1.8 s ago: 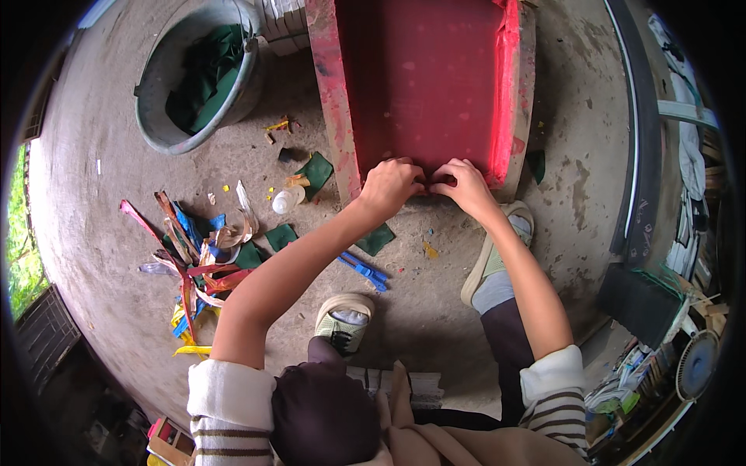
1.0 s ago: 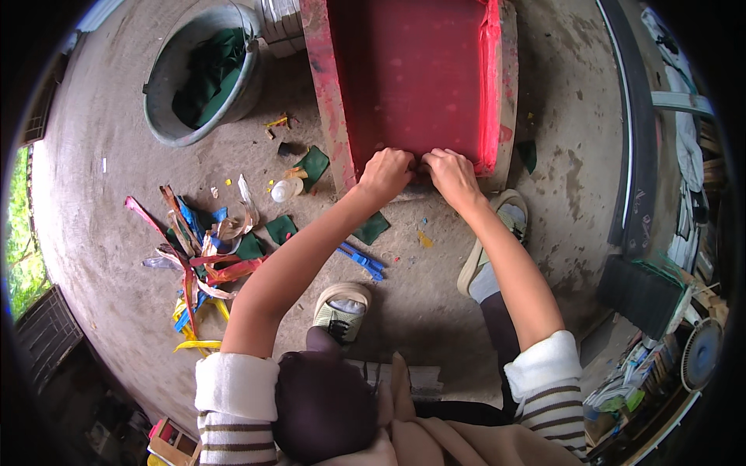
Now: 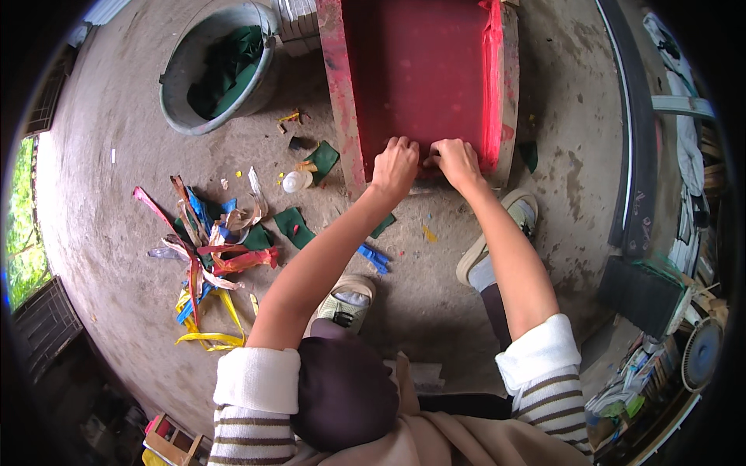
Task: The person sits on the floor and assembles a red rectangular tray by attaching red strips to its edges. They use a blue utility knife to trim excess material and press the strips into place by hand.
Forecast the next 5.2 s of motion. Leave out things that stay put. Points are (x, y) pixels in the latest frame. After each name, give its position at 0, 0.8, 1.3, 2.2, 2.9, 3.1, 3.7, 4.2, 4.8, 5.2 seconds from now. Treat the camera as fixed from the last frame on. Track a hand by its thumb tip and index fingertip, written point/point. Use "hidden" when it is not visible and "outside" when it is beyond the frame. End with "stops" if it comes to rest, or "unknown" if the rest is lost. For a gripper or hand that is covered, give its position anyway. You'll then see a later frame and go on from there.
left hand: (415, 163)/(412, 157) (412, 161)/(410, 160) (412, 170)/(413, 163) (420, 170)/(418, 167) (422, 173)/(421, 170) (422, 173)/(419, 169) (431, 197)/(417, 169) (420, 170)/(415, 165) stops

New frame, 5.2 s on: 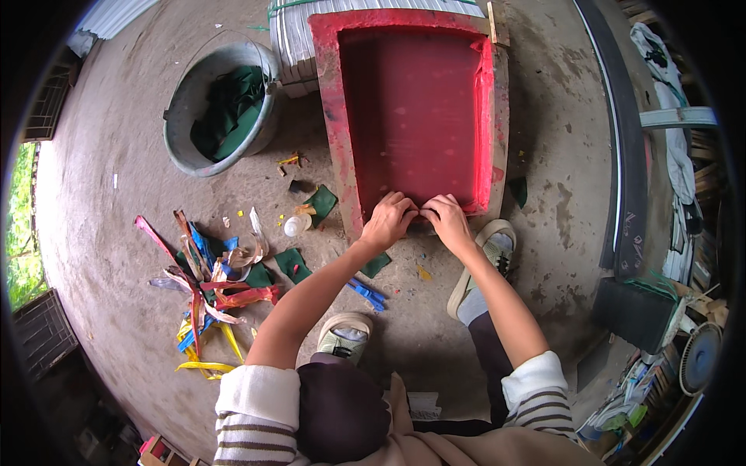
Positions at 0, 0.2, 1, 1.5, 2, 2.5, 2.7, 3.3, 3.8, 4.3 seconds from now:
short red tape strip: hidden hidden hidden (427, 208) (458, 191) (451, 193) (461, 193) (458, 192) (454, 192) (430, 193)
left hand: (415, 213)/(412, 209) (415, 215)/(412, 211) (415, 211)/(409, 215) (419, 219)/(411, 211) (412, 221)/(413, 216) (411, 218)/(413, 213) (415, 220)/(416, 214) (407, 219)/(412, 212) (412, 214)/(411, 213) (399, 205)/(404, 205)
right hand: (424, 213)/(424, 207) (425, 211)/(426, 210) (426, 212)/(430, 213) (432, 205)/(429, 202) (458, 189)/(462, 191) (449, 190)/(445, 190) (453, 184)/(447, 194) (458, 185)/(456, 189) (453, 188)/(458, 185) (397, 225)/(417, 213)

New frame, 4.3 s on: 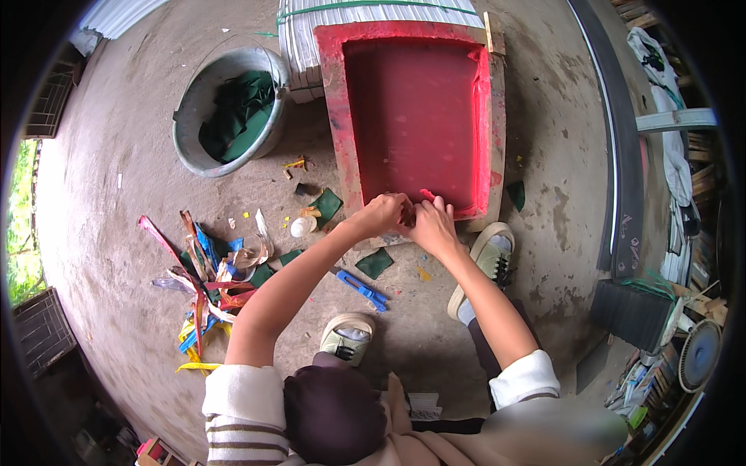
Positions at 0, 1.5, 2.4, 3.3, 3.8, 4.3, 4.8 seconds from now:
long red tape strip: (399, 224) (385, 224) (398, 165) (375, 198) (390, 189) (408, 135) (399, 160)
left hand: (401, 209)/(405, 209) (359, 177)/(345, 161) (348, 170)/(326, 146) (341, 119)/(314, 111) (332, 83)/(328, 97) (327, 82)/(317, 98) (338, 85)/(326, 95)
right hand: (398, 227)/(417, 216) (407, 209)/(414, 198) (435, 187)/(450, 183) (381, 209)/(390, 178) (359, 173)/(380, 171) (395, 139)/(410, 150) (395, 170)/(412, 173)

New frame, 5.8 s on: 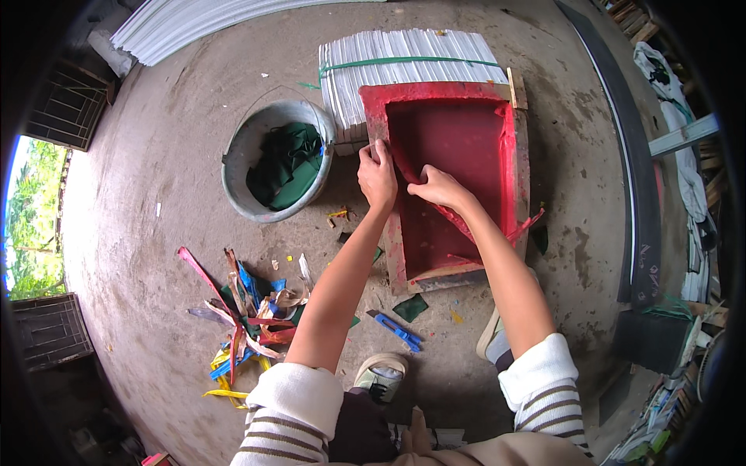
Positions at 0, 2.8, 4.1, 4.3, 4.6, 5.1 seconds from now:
long red tape strip: (449, 213) (233, 278) (239, 280) stops
short red tape strip: (462, 257) hidden (474, 243) (481, 242) stops
left hand: (381, 141)/(373, 148) (242, 324)/(216, 301) (467, 267)/(460, 239) (471, 281)/(461, 241) (468, 284)/(463, 263) (467, 270)/(463, 266)
right hand: (409, 191)/(423, 177) (256, 301)/(265, 285) (479, 256)/(482, 255) stops

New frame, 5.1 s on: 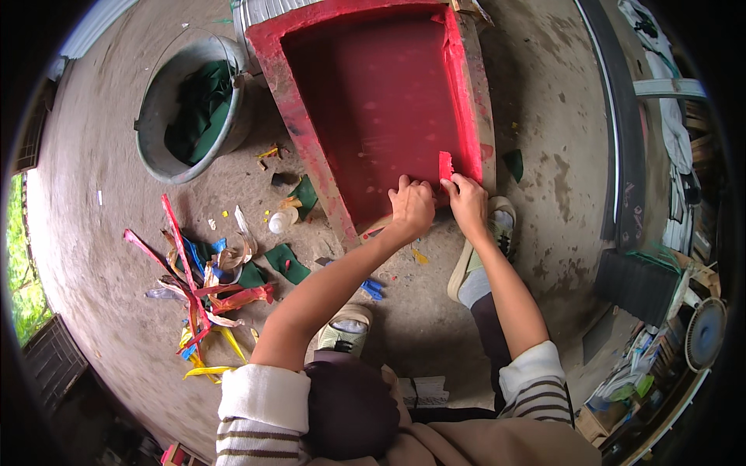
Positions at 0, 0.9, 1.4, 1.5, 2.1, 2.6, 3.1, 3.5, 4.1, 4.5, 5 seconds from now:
short red tape strip: (445, 167) (427, 179) (438, 179) (440, 178) (475, 176) (471, 183) (467, 188) (460, 188) (490, 182) (483, 194) (484, 230)
left hand: (432, 202)/(427, 197) (426, 197)/(418, 180) (441, 215)/(428, 181) (441, 214)/(428, 180) (442, 213)/(431, 177) (440, 213)/(429, 174) (444, 213)/(434, 170) (448, 214)/(443, 174) (450, 218)/(445, 175) unknown
right hand: (445, 180)/(453, 185) (439, 193)/(449, 188) (450, 197)/(459, 198) (451, 195)/(459, 197) (461, 185)/(470, 194) (445, 182)/(439, 167) (452, 189)/(458, 190) (456, 186)/(465, 192) (490, 192)/(498, 192) (482, 203)/(488, 206) (474, 244)/(484, 247)

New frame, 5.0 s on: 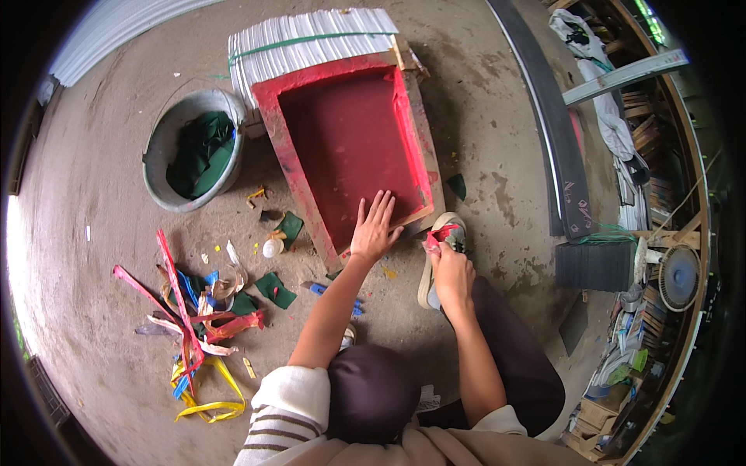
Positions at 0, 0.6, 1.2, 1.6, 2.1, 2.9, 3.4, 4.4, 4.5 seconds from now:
short red tape strip: (438, 236) (372, 192) (126, 287) hidden hidden hidden hidden hidden hidden
left hand: (401, 226)/(393, 196) (369, 189)/(369, 165) (147, 302)/(107, 274) (218, 297)/(207, 274) (389, 235)/(388, 228) (420, 215)/(416, 204) stops
right hand: (432, 248)/(441, 251) (396, 218)/(409, 196) (199, 325)/(185, 291) (272, 286)/(261, 265) (455, 215)/(456, 213) (434, 216)/(438, 211) stops

